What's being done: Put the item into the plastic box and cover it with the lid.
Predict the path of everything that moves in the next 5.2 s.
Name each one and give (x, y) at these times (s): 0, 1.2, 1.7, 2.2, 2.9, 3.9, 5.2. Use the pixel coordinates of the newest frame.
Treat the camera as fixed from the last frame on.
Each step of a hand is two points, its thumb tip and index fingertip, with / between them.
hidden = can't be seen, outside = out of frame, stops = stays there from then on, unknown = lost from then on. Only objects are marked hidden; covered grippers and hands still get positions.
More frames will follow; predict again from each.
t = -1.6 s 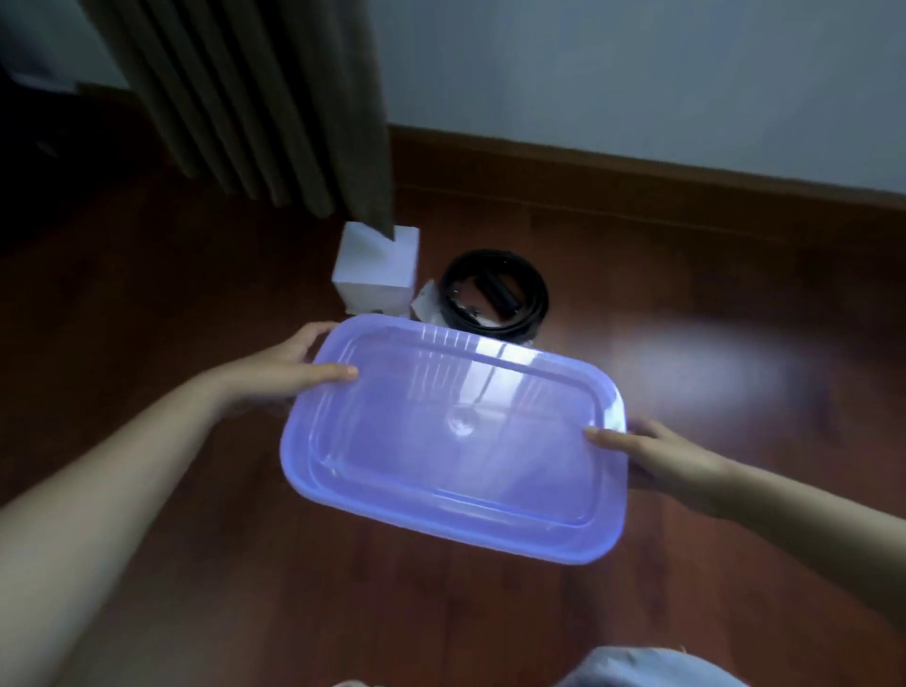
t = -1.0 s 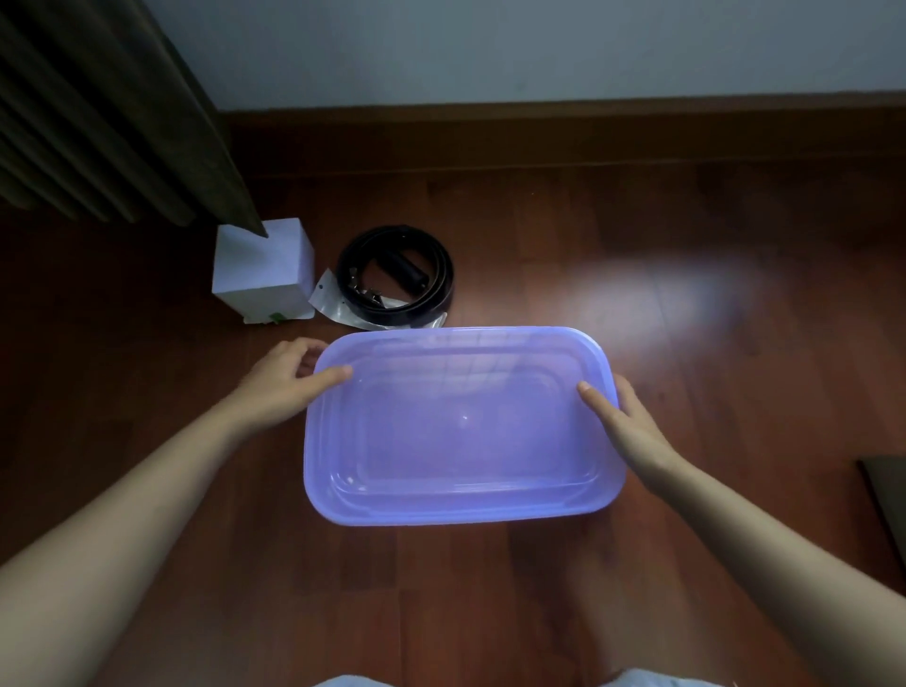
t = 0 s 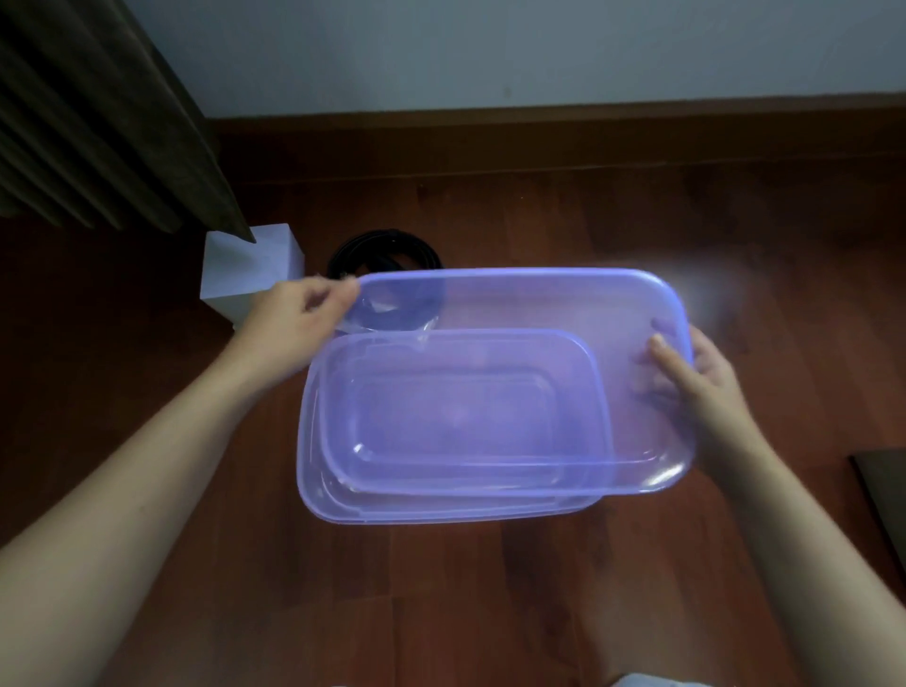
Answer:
translucent purple lid: (505, 380) (685, 351) stops
small white cardboard box: (251, 266) (251, 266) (251, 266) (211, 294) (442, 432) (397, 399) (384, 397)
coiled black belt: (385, 278) (385, 278) (385, 278) (385, 278) (385, 278) (385, 278) (379, 247)
left hand: (356, 277)/(360, 286) (404, 348)/(386, 337) (275, 300)/(242, 292) (246, 305)/(182, 309) (399, 387)/(431, 416) (400, 451)/(438, 394) (401, 288)/(396, 282)
right hand: (652, 337)/(653, 327) (605, 370)/(645, 351) (593, 416)/(589, 345) (593, 416)/(587, 348) (594, 417)/(588, 352) (593, 413)/(587, 343) (595, 412)/(588, 342)

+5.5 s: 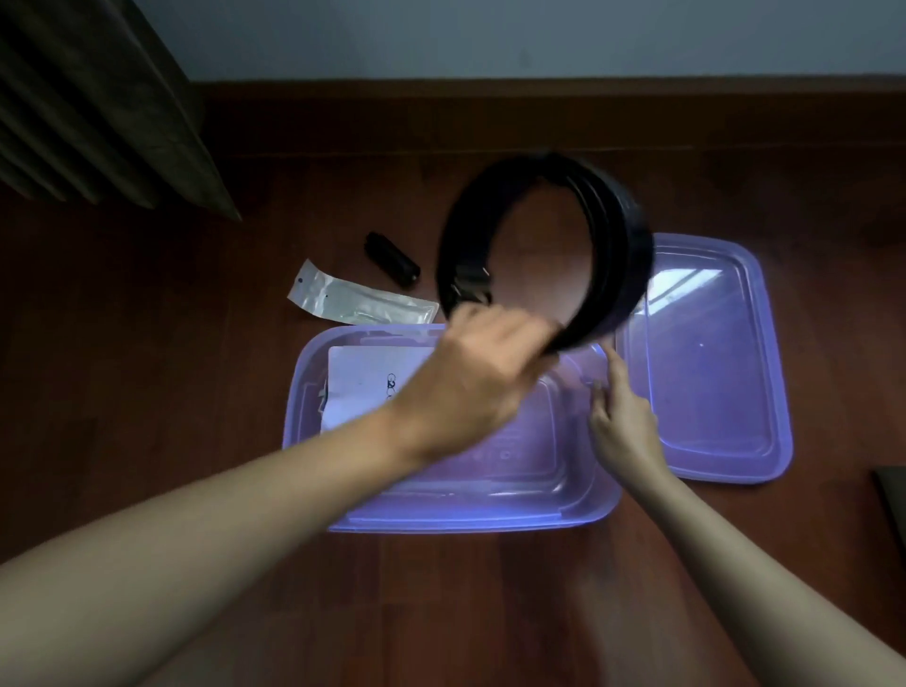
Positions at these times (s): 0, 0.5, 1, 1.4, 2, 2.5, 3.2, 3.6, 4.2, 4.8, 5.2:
translucent purple lid: (702, 353) (702, 353) (702, 353) (702, 353) (702, 353) (702, 353) (702, 353) (702, 353) (702, 353) (700, 351) (702, 329)
coiled black belt: (544, 255) (517, 406) (515, 422) stops
small black cylinder: (392, 259) (392, 259) (392, 259) (392, 259) (408, 260) (526, 424) (518, 429) stops
flat silvery plastic packet: (361, 300) (361, 300) (361, 300) (361, 300) (361, 300) (361, 300) (376, 301) (546, 375) (518, 376) (513, 384) (513, 384)
left hand: (543, 357)/(545, 341) (526, 465)/(524, 462) (496, 411)/(485, 375) (454, 362)/(437, 300) (395, 258)/(396, 240) (516, 434)/(507, 408) (354, 288)/(366, 268) (491, 347)/(529, 346) (512, 410)/(501, 353) (563, 536)/(556, 473) (573, 537)/(570, 458)
right hand: (597, 383)/(593, 355) (608, 369)/(603, 336) (578, 400)/(599, 342) (574, 408)/(597, 343) (576, 407)/(599, 342) (576, 406)/(597, 343) (575, 402)/(596, 343) (626, 364)/(597, 337) (578, 389)/(601, 340) (680, 438)/(699, 492) (703, 418)/(744, 441)

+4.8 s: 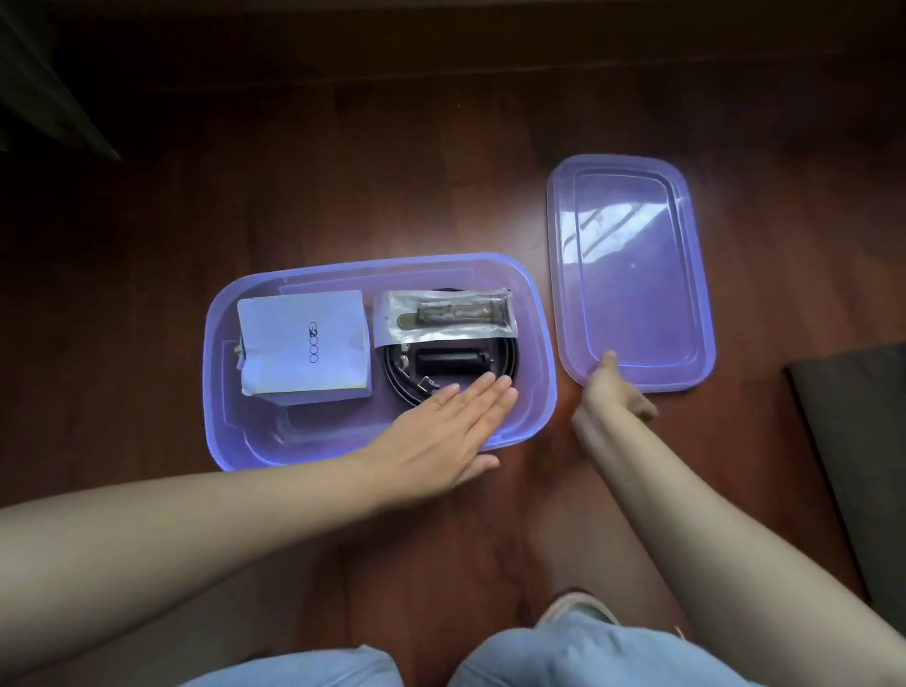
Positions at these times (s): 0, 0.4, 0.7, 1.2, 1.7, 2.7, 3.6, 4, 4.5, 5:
translucent purple plastic box: (379, 363) (379, 363) (379, 363) (379, 363) (379, 363) (320, 318) outside outside outside outside
translucent purple lid: (630, 269) (630, 246) (537, 201) (395, 337) (388, 357) (313, 300) outside outside outside outside
small white cardboard box: (304, 346) (304, 346) (304, 346) (304, 346) (304, 346) (245, 302) outside outside outside outside
coiled black belt: (450, 354) (450, 354) (450, 354) (450, 354) (450, 354) (388, 301) outside outside outside outside
small black cylinder: (453, 361) (453, 361) (453, 361) (453, 361) (453, 361) (390, 304) hidden hidden hidden hidden
flat silvery plastic packet: (446, 316) (446, 316) (446, 316) (446, 316) (446, 316) (382, 258) outside outside outside outside
left hand: (499, 453)/(493, 398) (505, 451)/(502, 379) (338, 214)/(350, 199) (231, 313)/(200, 274) (231, 331)/(200, 285) (163, 371)/(167, 361) outside outside outside outside
right hand: (612, 354)/(633, 403) (630, 330)/(669, 349) (623, 298)/(653, 257) (525, 338)/(560, 299) (521, 349)/(542, 324) (444, 305)/(463, 292) outside outside outside outside

